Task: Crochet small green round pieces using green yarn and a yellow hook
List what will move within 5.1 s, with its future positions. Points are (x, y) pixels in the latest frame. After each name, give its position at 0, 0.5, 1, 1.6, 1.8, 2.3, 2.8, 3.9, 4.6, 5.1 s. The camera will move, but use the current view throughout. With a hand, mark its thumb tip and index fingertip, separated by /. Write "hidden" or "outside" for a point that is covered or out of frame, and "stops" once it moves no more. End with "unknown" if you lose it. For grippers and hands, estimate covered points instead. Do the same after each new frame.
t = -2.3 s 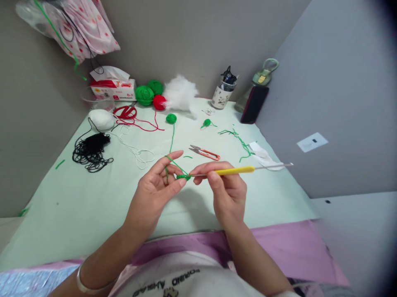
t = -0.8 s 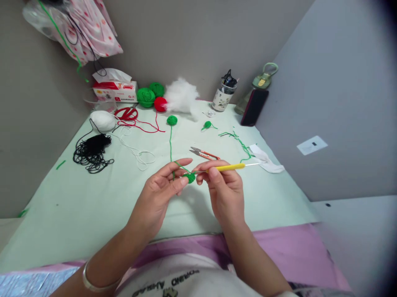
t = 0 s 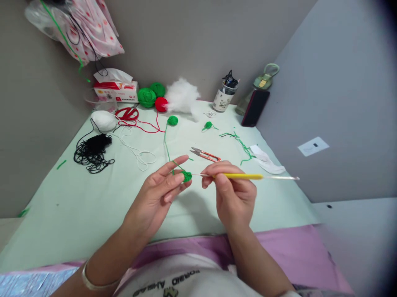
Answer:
yellow-handled crochet hook: (243, 177) (244, 177) (230, 167) (238, 202) (230, 208) (209, 214) (230, 167) (219, 204) (235, 173) (242, 185)
small green crochet piece: (186, 177) (184, 175) (191, 180) (185, 181) (192, 186) (191, 182) (191, 179) (190, 184) (187, 181) (185, 180)
left hand: (188, 173)/(189, 158) (187, 172)/(191, 162) (190, 176)/(190, 160) (189, 180)/(181, 157) (193, 178)/(194, 161) (191, 175)/(191, 159) (190, 177)/(191, 162) (190, 174)/(193, 162) (189, 179)/(188, 162) (188, 178)/(185, 159)
right hand: (214, 173)/(204, 173) (212, 173)/(203, 172) (214, 167)/(204, 174) (203, 187)/(190, 184) (204, 186)/(190, 183) (196, 184)/(184, 178) (211, 168)/(202, 171) (201, 182)/(188, 179) (213, 172)/(201, 175) (212, 181)/(201, 179)

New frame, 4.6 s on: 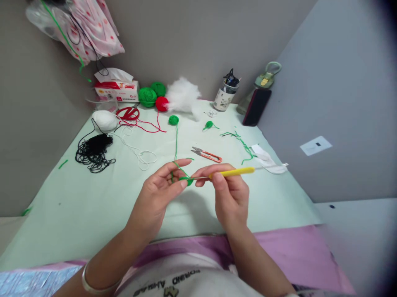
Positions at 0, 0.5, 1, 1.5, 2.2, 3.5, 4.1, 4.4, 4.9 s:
yellow-handled crochet hook: (236, 172) (243, 185) (240, 170) (238, 169) (228, 220) (240, 171) (246, 179) (239, 219) (239, 184)
small green crochet piece: (188, 181) (186, 180) (191, 180) (192, 181) hidden (190, 181) (189, 181) (190, 181) (196, 182)
left hand: (190, 178)/(189, 162) (189, 178)/(185, 158) (192, 177)/(189, 160) (192, 177)/(190, 160) (196, 180)/(196, 162) (193, 180)/(191, 161) (192, 180)/(191, 161) (195, 181)/(192, 161) (200, 179)/(197, 160)
right hand: (214, 172)/(201, 175) (213, 181)/(201, 179) (220, 170)/(210, 174) (217, 170)/(207, 175) (204, 189)/(192, 185) (218, 171)/(206, 174) (218, 176)/(206, 178) (204, 194)/(192, 186) (209, 178)/(200, 175)

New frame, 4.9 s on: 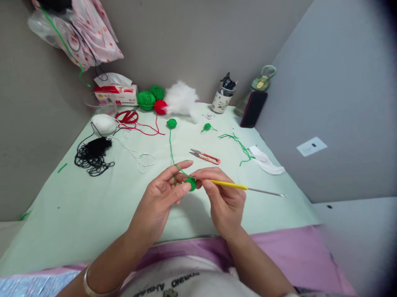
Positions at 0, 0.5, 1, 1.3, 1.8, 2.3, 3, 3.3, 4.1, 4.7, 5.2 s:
yellow-handled crochet hook: (231, 185) (225, 177) (237, 182) (215, 219) (220, 206) (229, 174) (231, 195) (244, 186) (228, 176) (240, 179) (248, 198)
left hand: (195, 181)/(193, 162) (190, 180)/(190, 163) (190, 182)/(189, 163) (192, 178)/(192, 163) (194, 178)/(191, 160) (193, 181)/(192, 165) (190, 182)/(188, 167) (190, 175)/(192, 164) (195, 178)/(193, 163) (189, 181)/(189, 164) (190, 184)/(188, 168)
right hand: (204, 179)/(194, 177) (206, 175)/(198, 176) (210, 178)/(198, 178) (198, 189)/(186, 184) (197, 185)/(186, 182) (207, 172)/(197, 174) (202, 187)/(190, 183) (214, 180)/(203, 178) (208, 173)/(200, 174) (215, 179)/(203, 180) (210, 192)/(200, 185)

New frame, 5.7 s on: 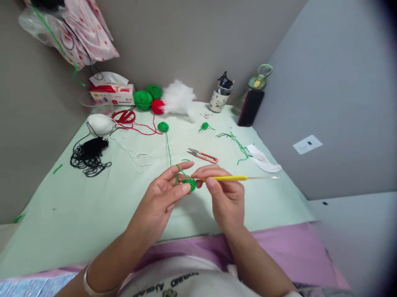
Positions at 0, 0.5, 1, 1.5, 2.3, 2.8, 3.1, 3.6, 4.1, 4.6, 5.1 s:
yellow-handled crochet hook: (230, 178) (228, 171) (228, 169) (223, 202) (220, 176) (230, 172) (210, 218) (227, 180) (221, 177) (217, 163) (234, 196)
small green crochet piece: (191, 185) (185, 180) (185, 183) (188, 183) (188, 182) (184, 181) (185, 180) (189, 181) (189, 182) (186, 183) (184, 181)
left hand: (194, 180)/(192, 162) (185, 177)/(185, 162) (185, 179)/(185, 165) (188, 177)/(189, 165) (189, 180)/(188, 164) (185, 179)/(186, 166) (189, 178)/(184, 160) (192, 177)/(188, 161) (190, 179)/(190, 167) (187, 179)/(188, 168) (184, 182)/(184, 171)
right hand: (210, 176)/(199, 179) (209, 172)/(199, 175) (211, 170)/(200, 175) (200, 186)/(188, 182) (202, 174)/(194, 175) (210, 173)/(198, 176) (194, 189)/(181, 184) (198, 177)/(188, 176) (201, 175)/(193, 176) (207, 164)/(201, 173) (203, 188)/(191, 186)

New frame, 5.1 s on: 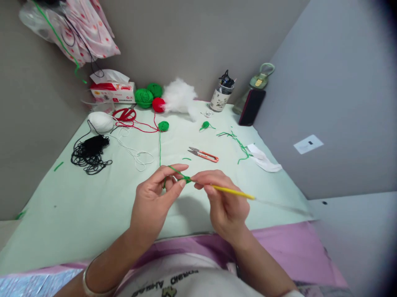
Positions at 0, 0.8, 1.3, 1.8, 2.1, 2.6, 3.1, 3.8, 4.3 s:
yellow-handled crochet hook: (237, 193) (228, 194) (227, 175) (229, 167) (236, 200) (237, 194) (234, 172) (227, 169) (238, 178)
small green crochet piece: (186, 179) (191, 178) (190, 180) (189, 181) (185, 178) (183, 174) (188, 181) (194, 186) (184, 177)
left hand: (187, 179)/(187, 169) (194, 175)/(189, 158) (193, 176)/(193, 164) (190, 179)/(190, 164) (188, 178)/(186, 163) (186, 177)/(182, 157) (190, 177)/(191, 161) (196, 183)/(197, 166) (190, 172)/(189, 161)
right hand: (206, 186)/(194, 184) (198, 181)/(188, 177) (205, 173)/(197, 172) (213, 168)/(203, 174) (204, 189)/(192, 185) (203, 184)/(193, 181) (214, 173)/(204, 174) (213, 171)/(203, 174) (209, 174)/(200, 171)

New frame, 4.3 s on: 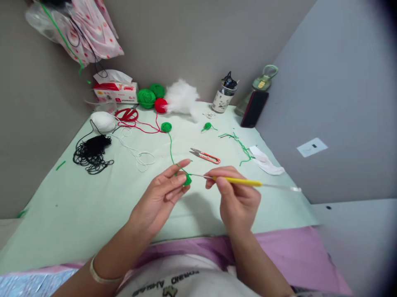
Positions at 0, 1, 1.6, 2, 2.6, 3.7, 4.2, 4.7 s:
yellow-handled crochet hook: (243, 182) (234, 168) (230, 229) (241, 180) (235, 189) (246, 187) (243, 179) (246, 187)
small green crochet piece: (187, 180) (193, 184) (188, 184) (192, 184) (196, 183) (187, 183) (189, 180) (188, 180)
left hand: (192, 175)/(192, 163) (194, 180)/(193, 164) (193, 184)/(189, 163) (195, 179)/(193, 160) (198, 180)/(194, 163) (191, 182)/(191, 167) (192, 175)/(192, 160) (192, 175)/(196, 166)
right hand: (213, 177)/(204, 174) (219, 167)/(209, 173) (202, 198)/(191, 190) (218, 178)/(209, 178) (206, 184)/(196, 181) (216, 183)/(204, 181) (218, 177)/(206, 178) (213, 180)/(205, 176)

